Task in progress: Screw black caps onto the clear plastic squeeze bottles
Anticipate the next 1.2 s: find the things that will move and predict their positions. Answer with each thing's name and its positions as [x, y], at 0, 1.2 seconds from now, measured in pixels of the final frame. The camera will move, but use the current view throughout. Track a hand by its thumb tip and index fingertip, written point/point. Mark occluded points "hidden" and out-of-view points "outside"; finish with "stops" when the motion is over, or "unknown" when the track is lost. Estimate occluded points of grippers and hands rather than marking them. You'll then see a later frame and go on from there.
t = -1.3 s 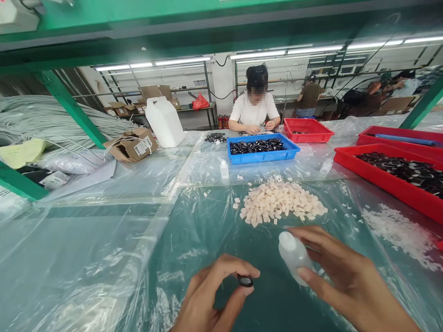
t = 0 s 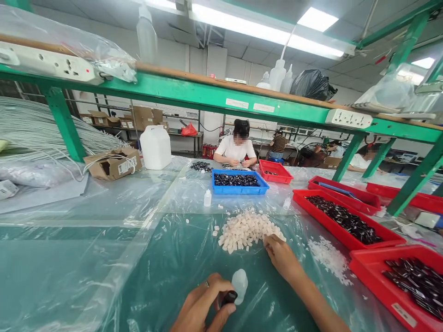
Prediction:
right hand: [260, 247]/[262, 245] [259, 257]/[261, 256]

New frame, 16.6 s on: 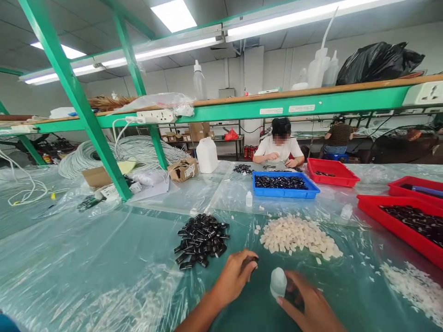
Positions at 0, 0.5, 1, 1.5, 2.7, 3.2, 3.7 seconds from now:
clear plastic squeeze bottle: [278, 284] [287, 272] [289, 273] [292, 280] hidden [305, 274] [304, 280]
small black cap: [251, 262] [259, 268] [259, 271] [259, 276] [265, 284] [263, 278] [262, 279]
left hand: [258, 262]/[257, 261] [260, 265]/[265, 269] [260, 269]/[267, 271] [260, 274]/[268, 273] [264, 279]/[271, 277] [262, 273]/[270, 271] [268, 275]/[267, 272]
right hand: [280, 294]/[278, 277] [284, 278]/[282, 266] [291, 279]/[284, 265] [296, 286]/[285, 266] unknown

